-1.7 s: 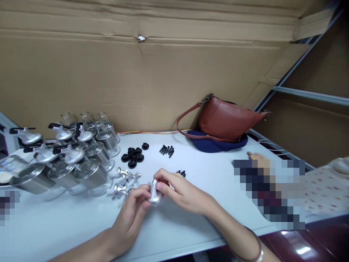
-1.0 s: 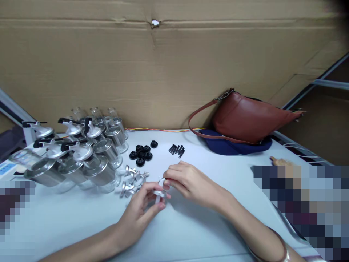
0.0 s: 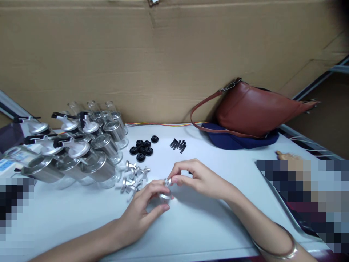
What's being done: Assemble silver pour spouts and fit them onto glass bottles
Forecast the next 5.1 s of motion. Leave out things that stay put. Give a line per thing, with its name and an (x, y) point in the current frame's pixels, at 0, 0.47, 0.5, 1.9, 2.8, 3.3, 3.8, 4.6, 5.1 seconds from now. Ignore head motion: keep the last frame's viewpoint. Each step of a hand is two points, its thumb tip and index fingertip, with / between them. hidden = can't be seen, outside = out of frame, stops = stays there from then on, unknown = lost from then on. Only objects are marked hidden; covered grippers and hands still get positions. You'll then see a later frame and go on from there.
small black spout cap: hidden hidden hidden (172, 179) (181, 192) (177, 185) (173, 178) (173, 179) (177, 182)
left hand: (165, 205)/(169, 194) (163, 202)/(163, 192) (163, 202)/(162, 192) (161, 201)/(163, 192) (160, 200)/(165, 189) (165, 210)/(164, 191) (159, 199)/(158, 185) (162, 204)/(162, 187) (162, 201)/(166, 187)
right hand: (171, 178)/(171, 185) (190, 153)/(191, 159) (192, 153)/(193, 158) (173, 182)/(175, 178) (181, 207)/(172, 190) (173, 191)/(169, 188) (176, 166)/(181, 179) (170, 177)/(180, 189) (172, 173)/(188, 190)

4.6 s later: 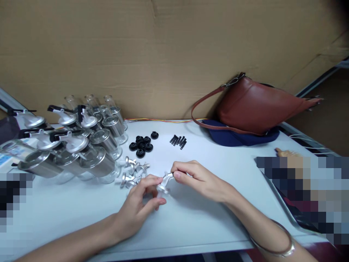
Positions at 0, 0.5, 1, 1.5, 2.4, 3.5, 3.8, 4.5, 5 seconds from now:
silver pour spout: (164, 184) (166, 186) (166, 189) (165, 188) (168, 191) (184, 155) (189, 148) (180, 161) (174, 168)
round black rubber stopper: hidden hidden hidden hidden hidden hidden (164, 148) (163, 164) (163, 167)
left hand: (162, 199)/(162, 182) (162, 196)/(166, 183) (166, 205)/(168, 187) (165, 203)/(166, 184) (167, 205)/(170, 188) (148, 146)/(153, 150) (159, 148)/(162, 147) (160, 167)/(158, 159) (163, 171)/(162, 163)
right hand: (171, 172)/(180, 184) (172, 168)/(189, 185) (171, 172)/(184, 184) (175, 170)/(174, 176) (166, 181)/(181, 191) (187, 151)/(188, 154) (194, 144)/(195, 147) (180, 162)/(186, 160) (175, 174)/(181, 168)

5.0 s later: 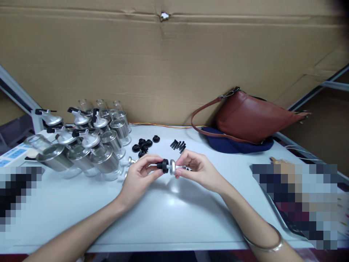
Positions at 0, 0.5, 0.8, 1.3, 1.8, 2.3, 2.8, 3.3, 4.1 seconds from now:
silver pour spout: (174, 167) (172, 169) (174, 170) (170, 170) (169, 171) (170, 174) (169, 174) (169, 165) (168, 164)
round black rubber stopper: (164, 166) (164, 168) (167, 173) (164, 169) (163, 170) (165, 175) (164, 174) (164, 166) (168, 168)
left hand: (163, 170)/(163, 163) (162, 172)/(163, 164) (164, 176)/(167, 170) (164, 171)/(161, 166) (164, 174)/(164, 170) (165, 178)/(170, 176) (165, 176)/(168, 173) (160, 172)/(166, 165) (165, 171)/(164, 160)
right hand: (174, 172)/(180, 168) (172, 173)/(173, 170) (173, 167)/(175, 171) (169, 175)/(174, 175) (170, 173)/(172, 175) (169, 174)/(173, 181) (168, 174)/(171, 181) (172, 163)/(175, 161) (168, 172)/(163, 162)

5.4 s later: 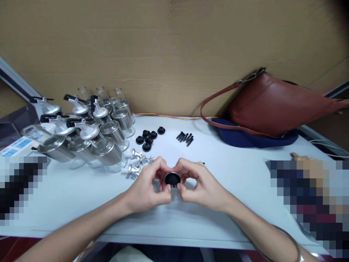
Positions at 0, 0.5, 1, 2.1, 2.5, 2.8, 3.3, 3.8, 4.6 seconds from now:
silver pour spout: (172, 174) (175, 164) (173, 160) (176, 166) (180, 170) (171, 157) (170, 157) (179, 167) (178, 166)
small black spout cap: hidden hidden (170, 148) (175, 153) (180, 157) (171, 146) (174, 144) (185, 155) (182, 154)
round black rubber stopper: (172, 179) (175, 171) (172, 169) (172, 174) (175, 177) (167, 163) (164, 161) (171, 171) (171, 173)
thin black spout lever: hidden hidden hidden (191, 145) (186, 156) (165, 192) (175, 173) (191, 164) (188, 162)
left hand: (170, 188)/(169, 178) (175, 180)/(174, 162) (171, 173)/(176, 163) (172, 179)/(181, 171) (178, 182)/(181, 168) (168, 166)/(168, 155) (163, 166)/(168, 153) (170, 173)/(182, 162) (174, 178)/(179, 165)
right hand: (179, 190)/(176, 182) (175, 175)/(184, 172) (177, 175)/(180, 171) (196, 147)/(190, 146) (187, 151)/(190, 154) (181, 162)/(184, 167) (176, 167)/(178, 170) (186, 157)/(189, 155) (175, 178)/(186, 158)

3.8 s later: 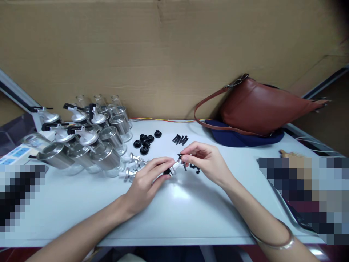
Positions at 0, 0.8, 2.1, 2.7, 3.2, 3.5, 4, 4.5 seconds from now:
thin black spout lever: (184, 164) (182, 162) (184, 162) (184, 164) (184, 171) (183, 167) stops
left hand: (166, 174)/(176, 163) (170, 178)/(174, 166) (171, 181)/(177, 164) (170, 180)/(175, 166) stops
right hand: (180, 158)/(183, 156) (171, 178)/(181, 159) (180, 174)/(183, 156) (182, 178)/(183, 159) (180, 175)/(184, 162) (182, 164)/(184, 156) (181, 166)/(182, 157) (180, 166)/(176, 156)

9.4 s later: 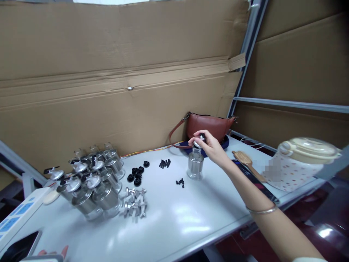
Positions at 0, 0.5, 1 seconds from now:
silver pour spout: (198, 142) (198, 145) (156, 164)
thin black spout lever: (202, 137) (201, 140) (157, 159)
glass bottle with steel sleeve: (195, 164) (198, 169) (159, 189)
right hand: (195, 139)/(196, 137) (193, 141)/(197, 145) (150, 165)/(154, 165)

